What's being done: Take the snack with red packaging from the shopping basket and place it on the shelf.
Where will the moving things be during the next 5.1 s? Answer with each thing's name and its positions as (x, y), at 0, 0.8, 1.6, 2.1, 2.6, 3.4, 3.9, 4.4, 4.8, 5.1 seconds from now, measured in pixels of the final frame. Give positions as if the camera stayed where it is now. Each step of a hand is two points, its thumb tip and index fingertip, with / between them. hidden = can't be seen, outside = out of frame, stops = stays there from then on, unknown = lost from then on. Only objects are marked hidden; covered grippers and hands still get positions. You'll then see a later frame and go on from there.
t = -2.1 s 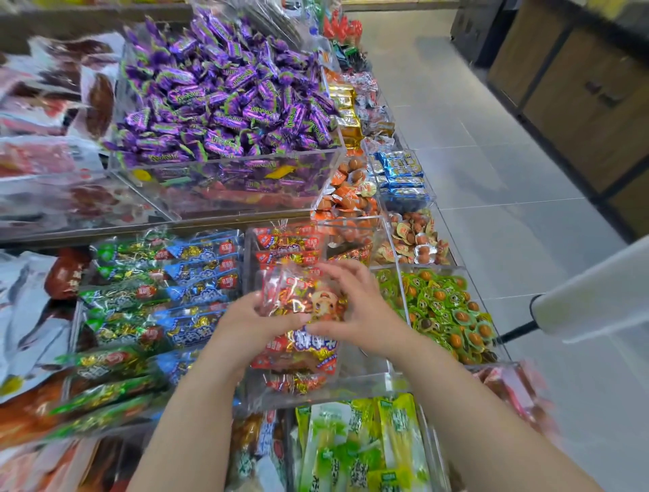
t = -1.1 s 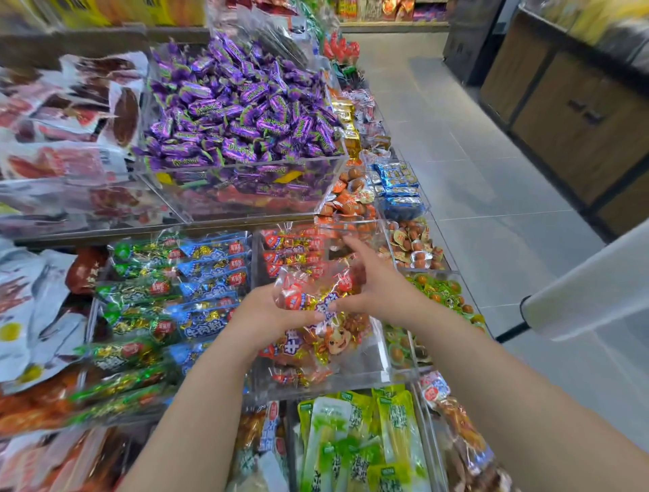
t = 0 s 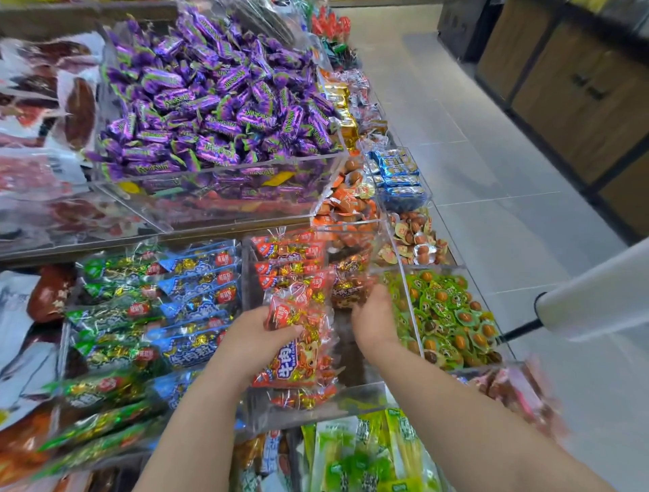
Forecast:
red beef snack packet: (294, 345) (301, 344) (363, 262) (352, 285) (351, 290) (348, 277) (348, 272) (348, 285) stops
red beef snack packet: hidden (274, 362) (301, 331) stops
left hand: (303, 322)/(289, 320) (299, 316)/(301, 318) (254, 299)/(233, 305) (253, 299)/(232, 306) (254, 301)/(232, 308) (249, 310)/(227, 319) (250, 309)/(229, 319) (278, 316)/(263, 307) (443, 483)/(439, 468) outside
right hand: (357, 303)/(367, 292) (309, 326)/(308, 295) (381, 262)/(392, 249) (356, 310)/(363, 290) (353, 296)/(364, 292) (349, 287)/(348, 290) (349, 281)/(362, 265) (363, 337)/(361, 336) outside outside

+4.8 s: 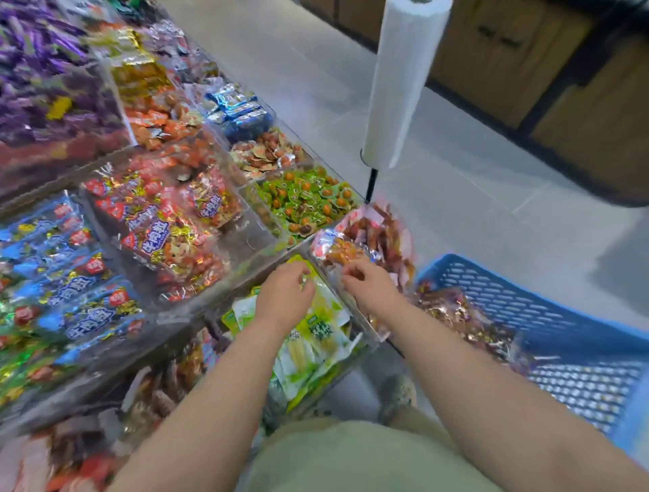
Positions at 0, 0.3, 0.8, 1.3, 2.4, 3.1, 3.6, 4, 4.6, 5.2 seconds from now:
red beef snack packet: hidden hidden hidden (476, 309) (462, 309) (448, 311) (449, 300) (463, 305) (445, 311) (465, 307)
red beef snack packet: hidden hidden hidden hidden hidden (458, 323) (497, 320) (468, 318) (448, 308) (468, 300)
red beef snack packet: hidden hidden hidden (471, 315) (471, 315) (471, 315) (471, 315) (471, 315) (466, 315) (535, 309)
left hand: (309, 279)/(307, 275) (391, 362)/(391, 370) (456, 364)/(456, 373) (451, 306)/(451, 308) (454, 304)/(438, 292) (447, 308)/(441, 304) (450, 292)/(435, 294) (479, 302)/(463, 304) (448, 309)/(439, 299) (469, 299)/(454, 293)
right hand: (342, 277)/(339, 278) (478, 403)/(478, 409) (564, 435)/(569, 447) (523, 383)/(527, 382) (467, 321)/(472, 325) (457, 327)/(473, 330) (501, 326)/(508, 327) (475, 320)/(474, 319) (459, 321)/(467, 330) (523, 312)/(533, 305)

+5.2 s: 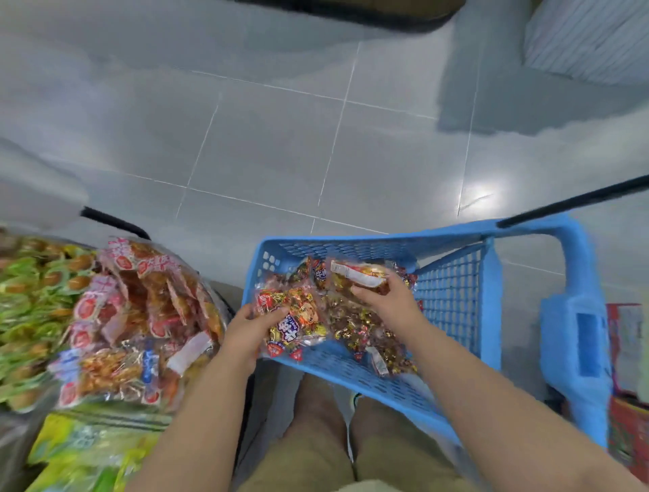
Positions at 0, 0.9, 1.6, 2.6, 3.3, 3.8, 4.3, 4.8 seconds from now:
red beef snack packet: (287, 330) outside outside outside outside outside outside outside
red beef snack packet: (294, 307) outside outside outside outside outside outside outside
red beef snack packet: (358, 279) outside outside outside outside outside outside outside
left hand: (290, 312)/(278, 305) outside outside outside outside outside outside outside
right hand: (349, 289)/(360, 266) outside outside outside outside outside outside outside

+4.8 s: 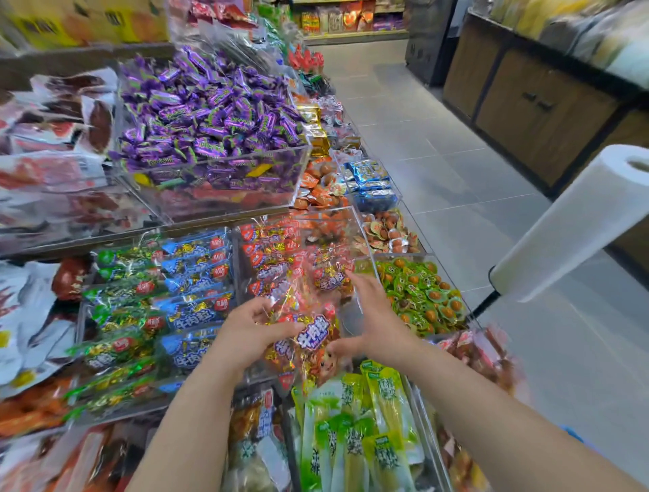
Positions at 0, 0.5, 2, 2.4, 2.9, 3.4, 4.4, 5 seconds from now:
red beef snack packet: (284, 345) (284, 315) (288, 330) (288, 331) (298, 312) (311, 296) (330, 283) (331, 283)
red beef snack packet: (314, 333) (349, 305) (333, 279) (330, 281) (328, 284) hidden hidden hidden
left hand: (303, 326)/(278, 304) (285, 289)/(265, 283) (290, 307)/(279, 309) (289, 306)/(281, 304) (291, 322)/(285, 297) (294, 311)/(291, 291) (295, 331)/(294, 317) (290, 311)/(278, 279)
right hand: (323, 346)/(341, 275) (342, 295)/(353, 286) (319, 279)/(332, 299) (340, 268)/(332, 285) (313, 261)/(317, 245) (325, 288)/(343, 285) (343, 289)/(327, 284) (337, 308)/(336, 290)

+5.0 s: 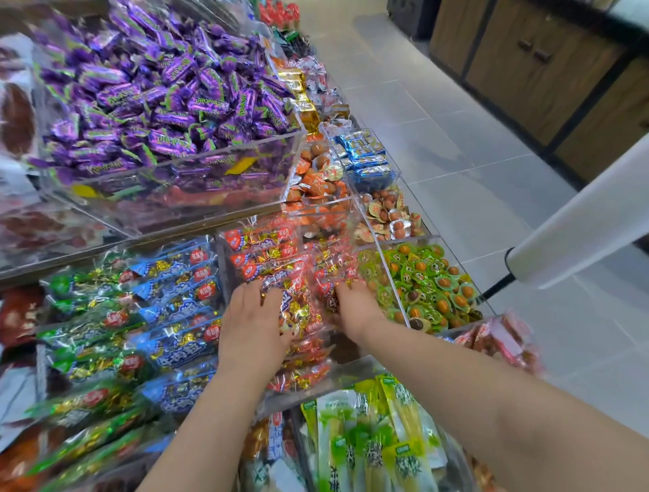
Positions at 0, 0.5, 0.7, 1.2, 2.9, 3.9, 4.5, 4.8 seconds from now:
red beef snack packet: (335, 284) (341, 296) (338, 291) (341, 299) hidden hidden hidden hidden
left hand: (294, 328)/(277, 292) (288, 336)/(272, 301) (287, 338)/(271, 303) (292, 338)/(283, 317) outside outside outside outside
right hand: (344, 312)/(341, 291) (326, 329)/(340, 322) (331, 301)/(337, 291) (347, 307)/(343, 310) outside outside outside outside

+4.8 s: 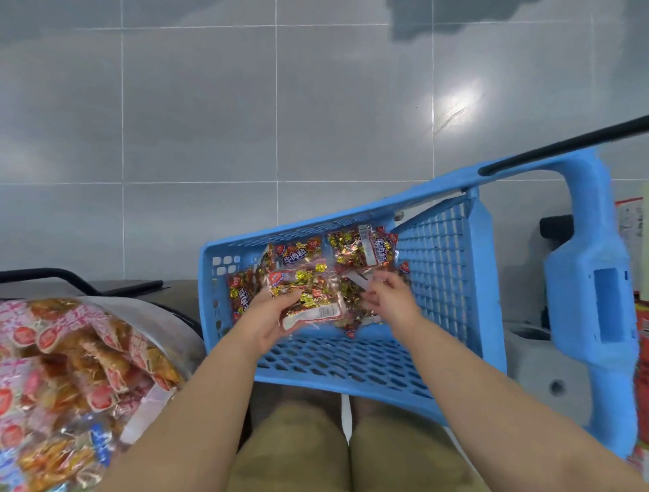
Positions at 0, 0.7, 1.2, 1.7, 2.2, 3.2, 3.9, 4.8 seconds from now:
red beef snack packet: (307, 297) (271, 306) (282, 301) (281, 309) (267, 317) outside outside outside
red beef snack packet: (357, 294) (346, 290) (303, 303) (277, 288) (259, 294) outside outside outside
red beef snack packet: (360, 246) (360, 246) (360, 246) (358, 248) (340, 270) outside outside outside
left hand: (302, 295)/(298, 285) (270, 298)/(260, 291) (295, 283)/(290, 283) (285, 288)/(273, 277) (266, 297)/(255, 283) outside outside outside
right hand: (367, 285)/(368, 278) (346, 290)/(360, 291) (308, 302)/(313, 292) (352, 251)/(375, 244) (339, 275)/(345, 262) outside outside outside

